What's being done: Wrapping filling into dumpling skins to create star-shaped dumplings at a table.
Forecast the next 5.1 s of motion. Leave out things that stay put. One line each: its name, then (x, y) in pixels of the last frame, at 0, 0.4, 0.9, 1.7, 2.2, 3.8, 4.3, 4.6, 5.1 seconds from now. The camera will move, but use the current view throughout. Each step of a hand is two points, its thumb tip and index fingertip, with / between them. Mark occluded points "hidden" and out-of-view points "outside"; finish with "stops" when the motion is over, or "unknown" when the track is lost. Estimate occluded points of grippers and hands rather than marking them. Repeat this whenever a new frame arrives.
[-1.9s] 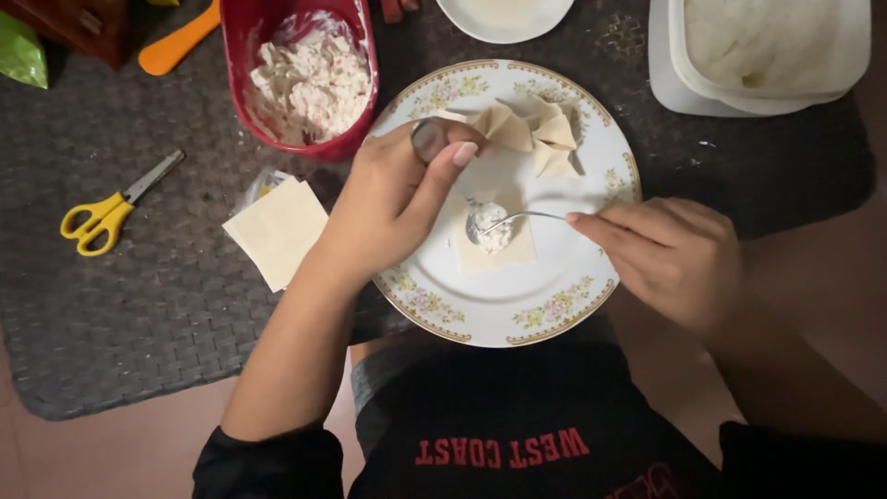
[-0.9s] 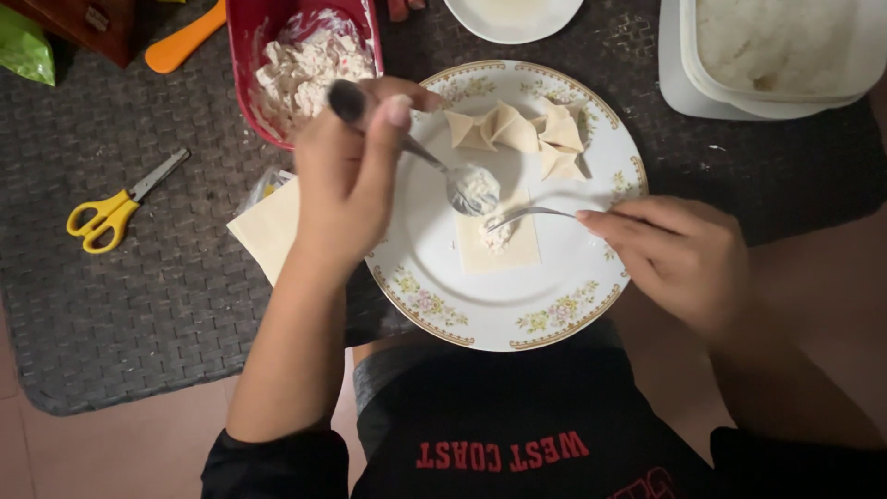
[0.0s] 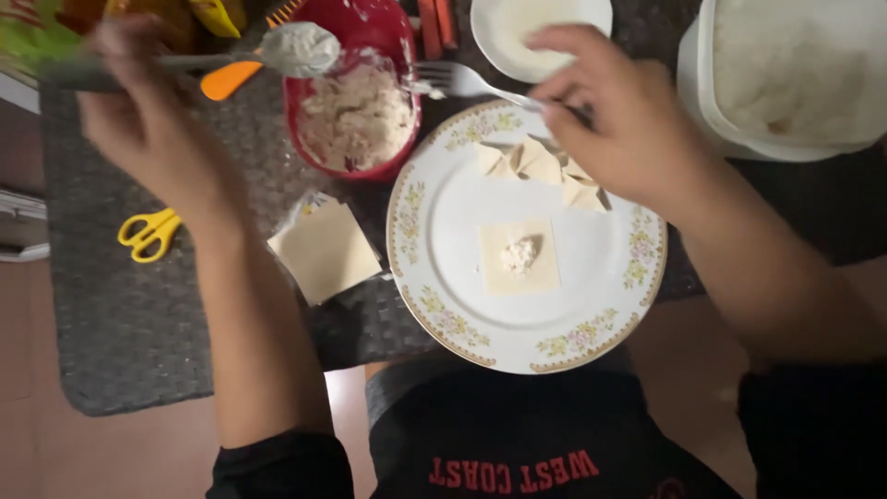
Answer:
metal spoon: (201, 62) (255, 101) (267, 101) (299, 99) stops
metal fork: (502, 94) (419, 49) (429, 45) stops
left hand: (120, 51)/(168, 45) (177, 50)/(217, 57) (204, 64)/(187, 70) (294, 60)/(254, 54) (525, 374)/(520, 285) (525, 366)/(511, 285) stops
right hand: (550, 113)/(539, 44) (437, 30)/(427, 1) (611, 37)/(562, 7) (622, 20)/outside (551, 231)/(525, 226) (619, 185)/(589, 176) (558, 44)/(566, 38) (568, 27)/(574, 27) (644, 230)/(596, 182)

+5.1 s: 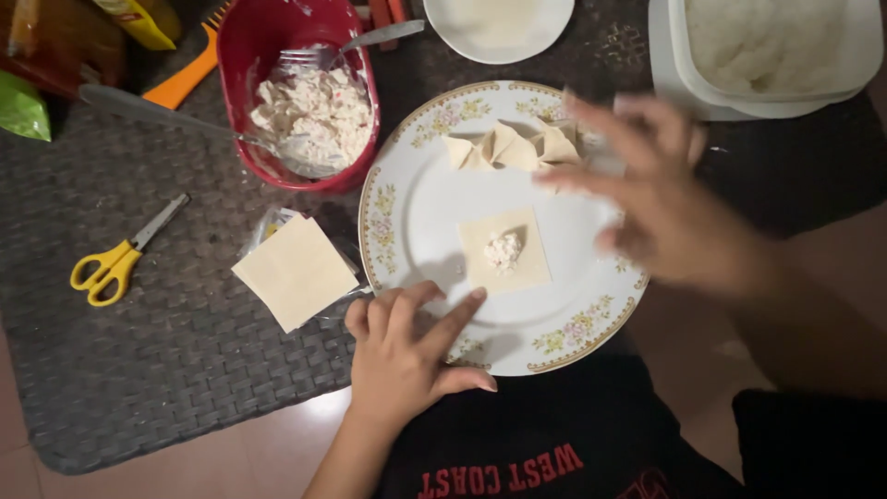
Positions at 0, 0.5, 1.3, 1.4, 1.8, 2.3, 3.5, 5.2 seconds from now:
left hand: (498, 384)/(473, 295) (501, 380)/(476, 295) (501, 380)/(475, 296) (501, 380)/(476, 295) (500, 382)/(477, 298) (498, 385)/(473, 300) (493, 403)/(457, 315) (497, 400)/(462, 307)
right hand: (598, 233)/(549, 177) (560, 334)/(545, 252) (552, 359)/(548, 276) (562, 355)/(554, 281) (520, 60)/(535, 24) (509, 39)/(520, 16) (510, 392)/(490, 291) unknown

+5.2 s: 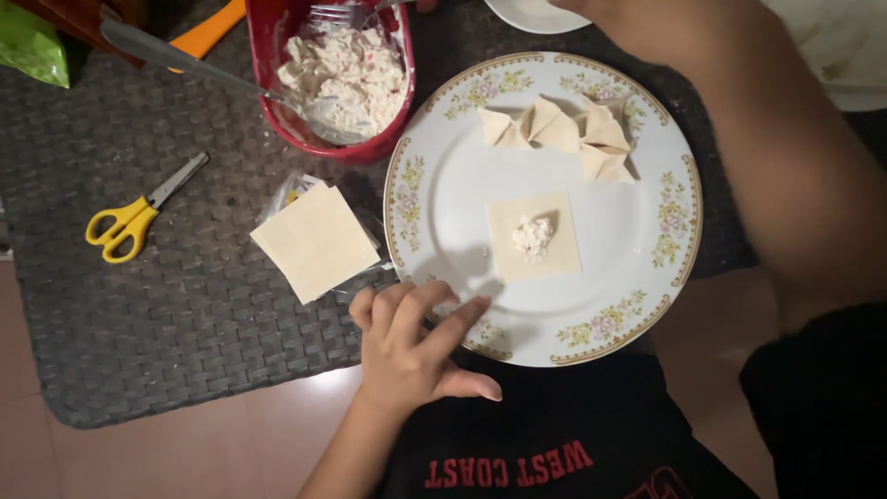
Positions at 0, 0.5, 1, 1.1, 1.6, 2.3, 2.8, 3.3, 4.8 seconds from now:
left hand: (507, 395)/(477, 298) (507, 386)/(479, 286) (513, 383)/(484, 281) (510, 383)/(481, 284) (512, 384)/(486, 283) (513, 381)/(487, 284) (489, 322)/(470, 265) (488, 230)/(479, 198) (493, 229)/(490, 212)

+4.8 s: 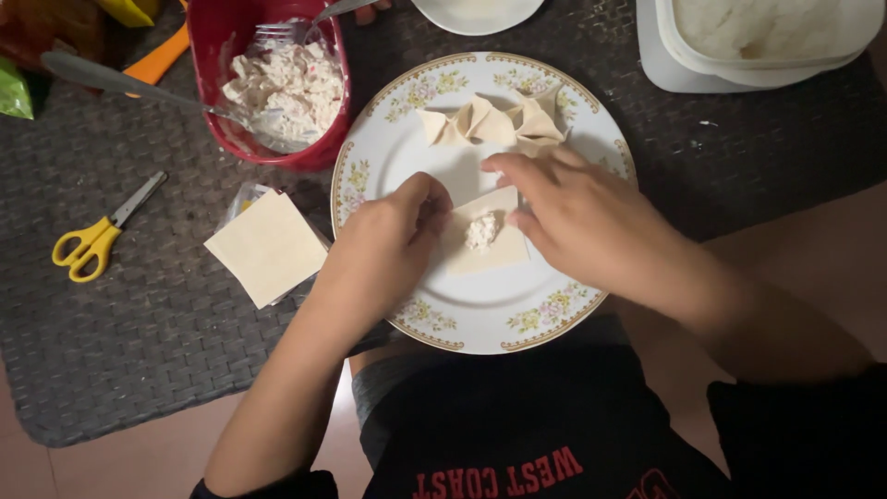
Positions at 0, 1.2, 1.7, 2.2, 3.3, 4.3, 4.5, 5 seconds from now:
square dumpling wrapper with filling: (484, 231) (476, 236) (492, 246) (482, 228) (498, 233) (494, 242) (497, 247) (504, 262)
left hand: (441, 221)/(437, 206) (442, 240)/(432, 187) (438, 266)/(430, 209) (461, 275)/(430, 221) (470, 275)/(454, 224) (475, 287)/(472, 241) (468, 296)/(474, 243) (474, 306)/(479, 253)
right hand: (509, 219)/(493, 163) (502, 224)/(484, 158) (517, 232)/(512, 161) (518, 230)/(519, 158) (554, 262)/(570, 180) (543, 303)/(574, 212) (542, 298)/(575, 206) (527, 304)/(582, 211)

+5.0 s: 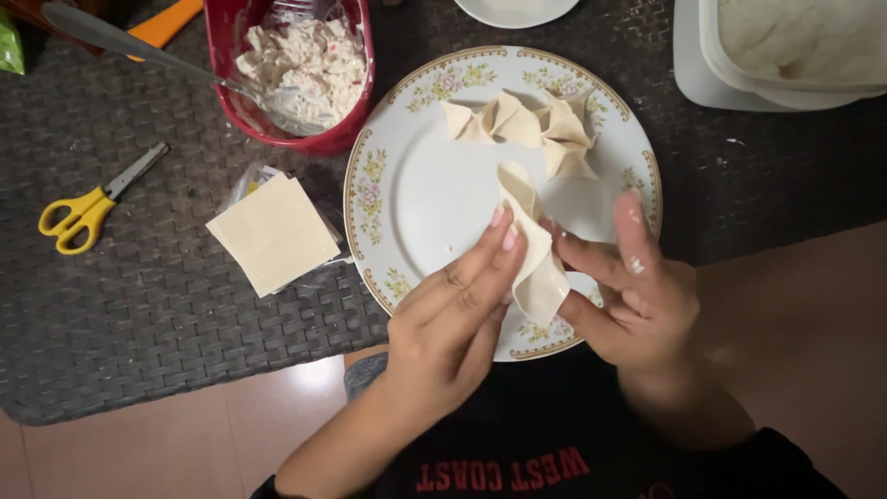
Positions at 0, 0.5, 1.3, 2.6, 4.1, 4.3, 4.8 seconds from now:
square dumpling wrapper with filling: (534, 247) (555, 266) (562, 276) (550, 227) (543, 233) (548, 235) (547, 255)
left hand: (503, 288)/(520, 233) (523, 318)/(540, 266) (558, 336)/(549, 299) (553, 286)/(543, 251) (517, 287)/(516, 258) (520, 291)/(520, 262) (517, 300)/(519, 270)
right hand: (551, 292)/(623, 199) (577, 301)/(665, 215) (573, 327)/(688, 262) (570, 280)/(680, 207) (600, 274)/(658, 127) (593, 266)/(653, 123) (580, 272)/(643, 137)

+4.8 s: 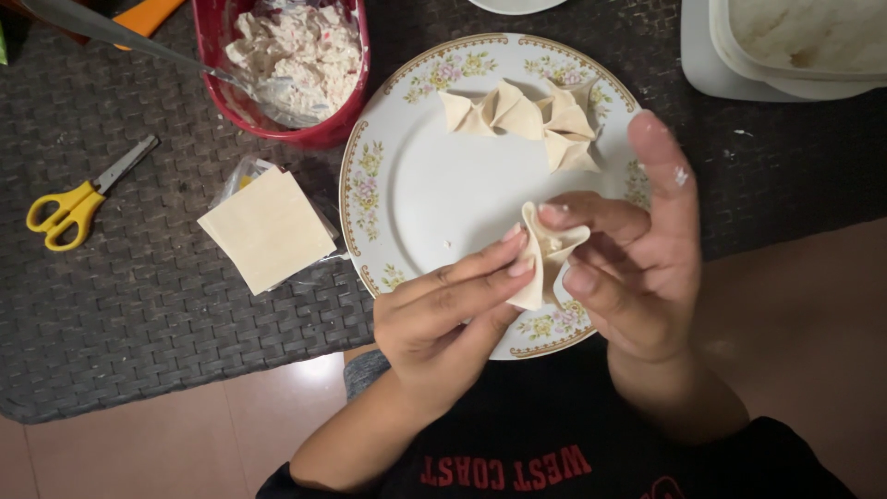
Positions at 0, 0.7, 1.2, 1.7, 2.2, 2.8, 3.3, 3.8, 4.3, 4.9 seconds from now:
square dumpling wrapper with filling: (546, 254) (549, 283) (543, 275) (545, 266) (550, 265) (554, 267) (554, 265) (536, 256) (516, 237) (505, 236)
left hand: (516, 299)/(518, 270) (520, 304)/(526, 279) (514, 285)/(523, 255) (518, 279)/(528, 253) (530, 284)/(537, 259) (535, 285)/(535, 267) (540, 278)/(538, 262) (516, 267)/(518, 247) (508, 256)/(506, 233) (495, 260)/(490, 209)
right hand: (580, 271)/(644, 132) (578, 285)/(683, 161) (567, 283)/(676, 157) (552, 276)/(658, 150) (559, 267)/(657, 186) (561, 272)/(669, 171) (562, 264)/(674, 163) (565, 251)/(666, 136) (535, 229)/(582, 122) (520, 260)/(561, 153)

